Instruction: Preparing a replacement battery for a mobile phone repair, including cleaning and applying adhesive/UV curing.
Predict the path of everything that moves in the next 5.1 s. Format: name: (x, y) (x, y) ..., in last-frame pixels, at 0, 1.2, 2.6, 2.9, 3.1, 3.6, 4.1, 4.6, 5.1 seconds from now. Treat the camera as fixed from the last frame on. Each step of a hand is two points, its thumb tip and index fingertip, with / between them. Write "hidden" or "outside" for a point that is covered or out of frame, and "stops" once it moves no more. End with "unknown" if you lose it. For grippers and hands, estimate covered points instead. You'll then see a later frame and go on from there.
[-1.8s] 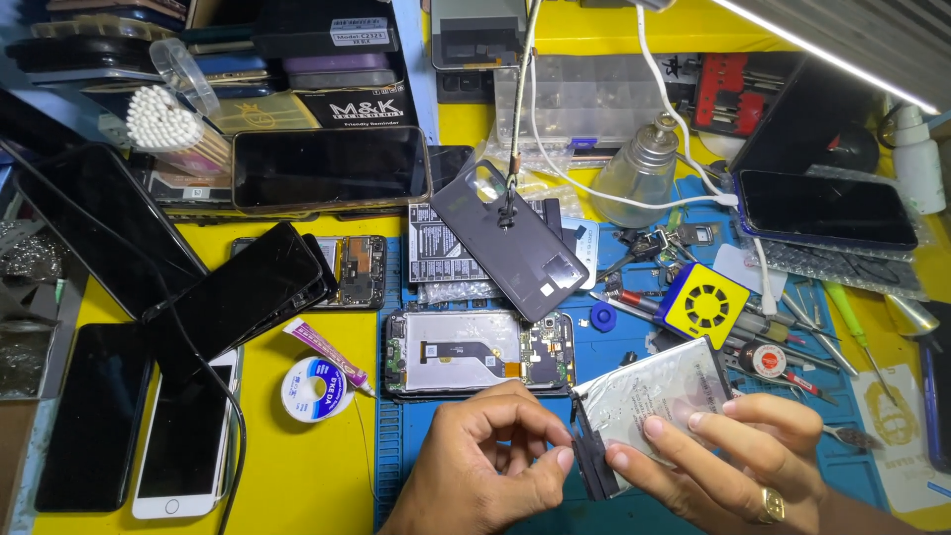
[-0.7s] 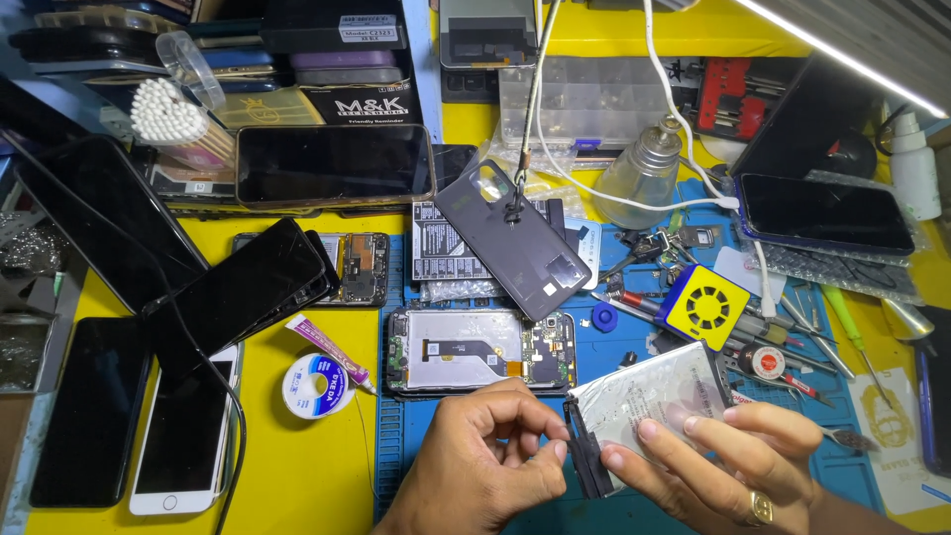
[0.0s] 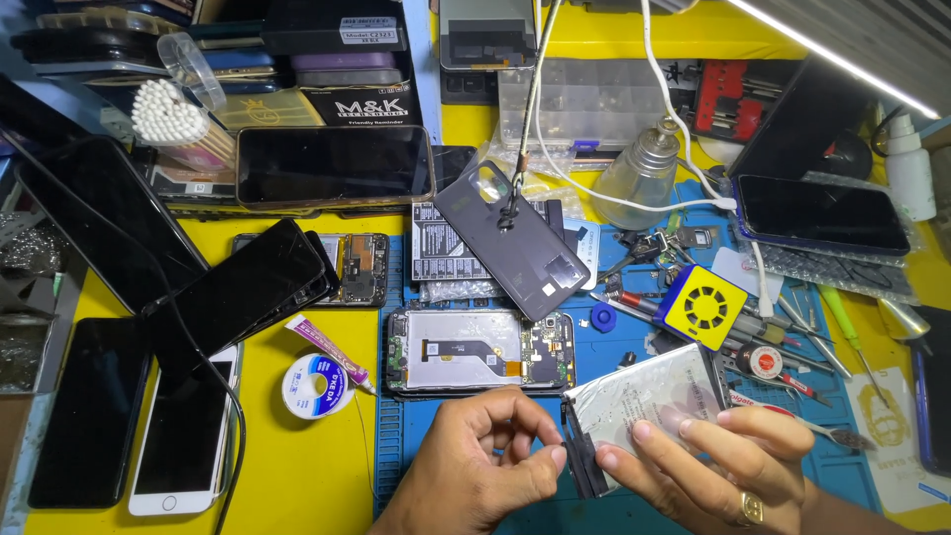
left hand: (565, 457)/(556, 450) (554, 458)/(550, 453) (560, 465)/(554, 463) (567, 466)/(555, 462) (565, 467)/(554, 465) (571, 468)/(555, 468) (545, 473)/(550, 468) (574, 460)/(565, 461) (584, 460)/(576, 461)
right hand: (616, 445)/(603, 450) (609, 450)/(602, 448) (617, 461)/(600, 454) (617, 462)/(597, 454) (607, 458)/(603, 459) (612, 459)/(599, 457) (630, 440)/(615, 448) (644, 445)/(619, 442) (637, 451)/(619, 446)

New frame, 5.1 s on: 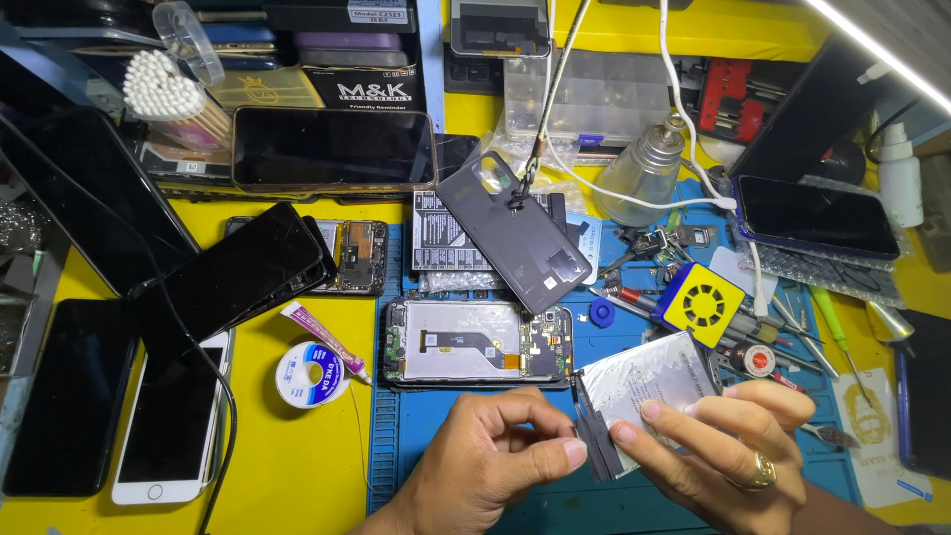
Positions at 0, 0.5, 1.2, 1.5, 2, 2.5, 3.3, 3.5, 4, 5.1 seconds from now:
flat phone battery: (648, 404) (621, 411) (633, 467) (626, 465) (621, 467) (619, 470) (628, 466) (629, 464) (627, 466) (633, 475)
left hand: (583, 446)/(574, 448) (577, 464)/(582, 456) (568, 419)/(577, 423) (557, 434)/(565, 429) (559, 449)/(565, 435) (558, 437)/(573, 436) (560, 436)/(571, 428) (564, 436)/(576, 428) (563, 435)/(569, 429) (568, 435)/(585, 429)
right hand: (637, 437)/(618, 432) (638, 428)/(627, 398) (611, 445)/(593, 442) (600, 448)/(578, 443) (601, 448)/(576, 446) (602, 452)/(584, 453) (606, 454)/(583, 450) (607, 455)/(585, 450) (603, 458)/(582, 451) (604, 466)/(587, 459)

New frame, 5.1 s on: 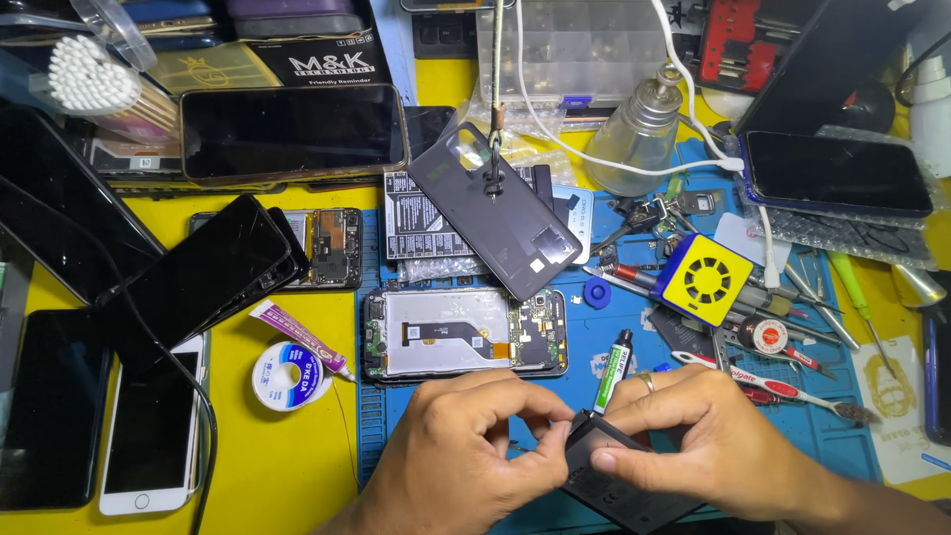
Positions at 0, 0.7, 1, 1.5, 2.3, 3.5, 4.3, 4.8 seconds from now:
flat phone battery: (624, 473) (584, 466) (569, 464) (570, 454) (572, 439) (561, 446) (587, 461) (585, 462)
left hand: (552, 432)/(569, 425) (555, 413)/(531, 446) (576, 424)/(552, 452) (588, 403)/(573, 432) (564, 382)/(547, 421) (561, 410)/(537, 417) (572, 397)/(566, 430) (579, 410)/(574, 429)
right hand: (594, 462)/(576, 453) (570, 463)/(562, 447) (589, 429)/(574, 433) (594, 425)/(589, 393) (585, 412)/(593, 391) (589, 411)/(593, 393) (598, 424)/(596, 402) (600, 419)/(599, 419)

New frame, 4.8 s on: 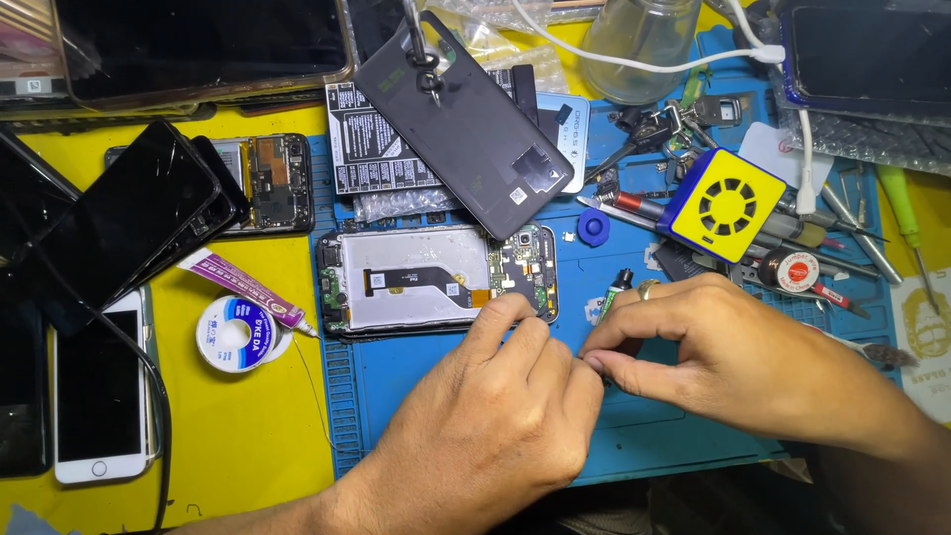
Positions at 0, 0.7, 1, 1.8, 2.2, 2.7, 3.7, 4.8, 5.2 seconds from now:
flat phone battery: (573, 423) (570, 423) (551, 418) (539, 424) (487, 472) (483, 457) (493, 439) (475, 451) (464, 446)
silver craft knife: (862, 233) (862, 233) (862, 233) (862, 233) (862, 233) (862, 233) outside (673, 488) (571, 441)
left hand: (566, 366)/(561, 388) (556, 367)/(544, 400) (556, 375)/(527, 387) (534, 393)/(521, 397) (482, 439)/(480, 430) (472, 409)/(466, 402) (460, 384)/(459, 396) (432, 398)/(446, 405) (454, 370)/(452, 398)
right hand: (594, 372)/(592, 371) (587, 381)/(587, 379) (586, 379)/(584, 377) (559, 414)/(531, 343) (512, 455)/(509, 390) (775, 357)/(773, 345) outside (695, 528)/(659, 489) (554, 436)/(550, 431)

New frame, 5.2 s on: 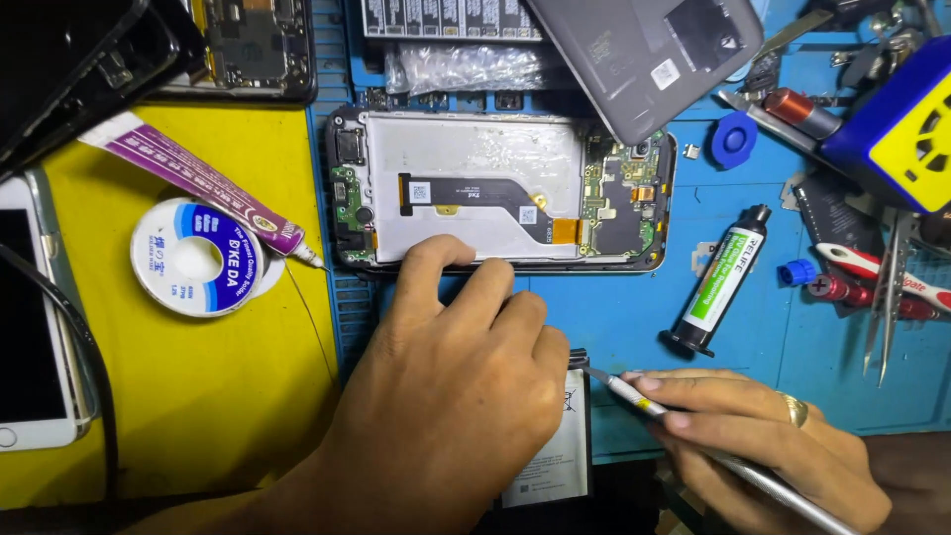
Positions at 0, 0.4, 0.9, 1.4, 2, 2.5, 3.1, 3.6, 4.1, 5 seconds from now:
flat phone battery: (547, 438) (555, 460) (564, 475) (580, 410) (574, 431) (584, 437) (557, 440) (546, 450) (562, 472) (585, 503)
silver craft knife: (721, 455) (719, 448) (723, 451) (721, 454) (718, 459) (723, 467) outside outside stops
left hand: (533, 334)/(524, 370) (538, 313)/(529, 376) (559, 333)/(536, 391) (552, 370)/(536, 427) (539, 392)/(534, 455) (561, 387)/(548, 444) (533, 401)/(543, 377) (562, 530)/(540, 371) outside/(593, 459) (606, 499)/(587, 496)
right hand: (655, 424)/(657, 421) (652, 438)/(659, 416) (643, 424)/(659, 417) (645, 436)/(658, 424) (646, 434)/(659, 431) (650, 435)/(659, 434) outside (628, 486)/(622, 403) (605, 463)/(667, 361) (611, 489)/(662, 388)

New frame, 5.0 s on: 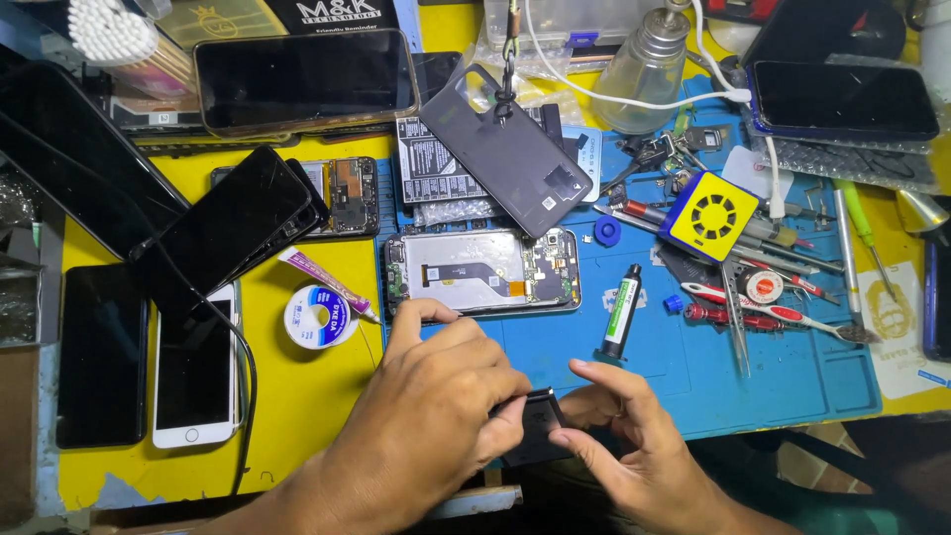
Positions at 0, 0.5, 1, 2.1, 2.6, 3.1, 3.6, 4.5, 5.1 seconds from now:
flat phone battery: (532, 428) (538, 429) (531, 430) (549, 429) (537, 429) (534, 421) (554, 421) (621, 396) (666, 385)
opened phone chassis with flex cable: (480, 273) (480, 273) (480, 273) (480, 273) (480, 273) (480, 273) (480, 273) (488, 272) (474, 304)
left hand: (531, 403)/(521, 403) (540, 410)/(536, 404) (525, 405)/(515, 404) (550, 429)/(531, 441) (513, 434)/(533, 430) (525, 459)/(531, 439) (514, 425)/(527, 357) (476, 319)/(498, 218) (484, 369)/(464, 270)
right hand: (561, 442)/(575, 365) (562, 444)/(575, 362) (561, 443)/(578, 358) (594, 390)/(583, 387) (567, 442)/(551, 431) (571, 428)/(547, 426) (573, 427)/(566, 404) (651, 403)/(649, 380) (714, 363)/(687, 338)

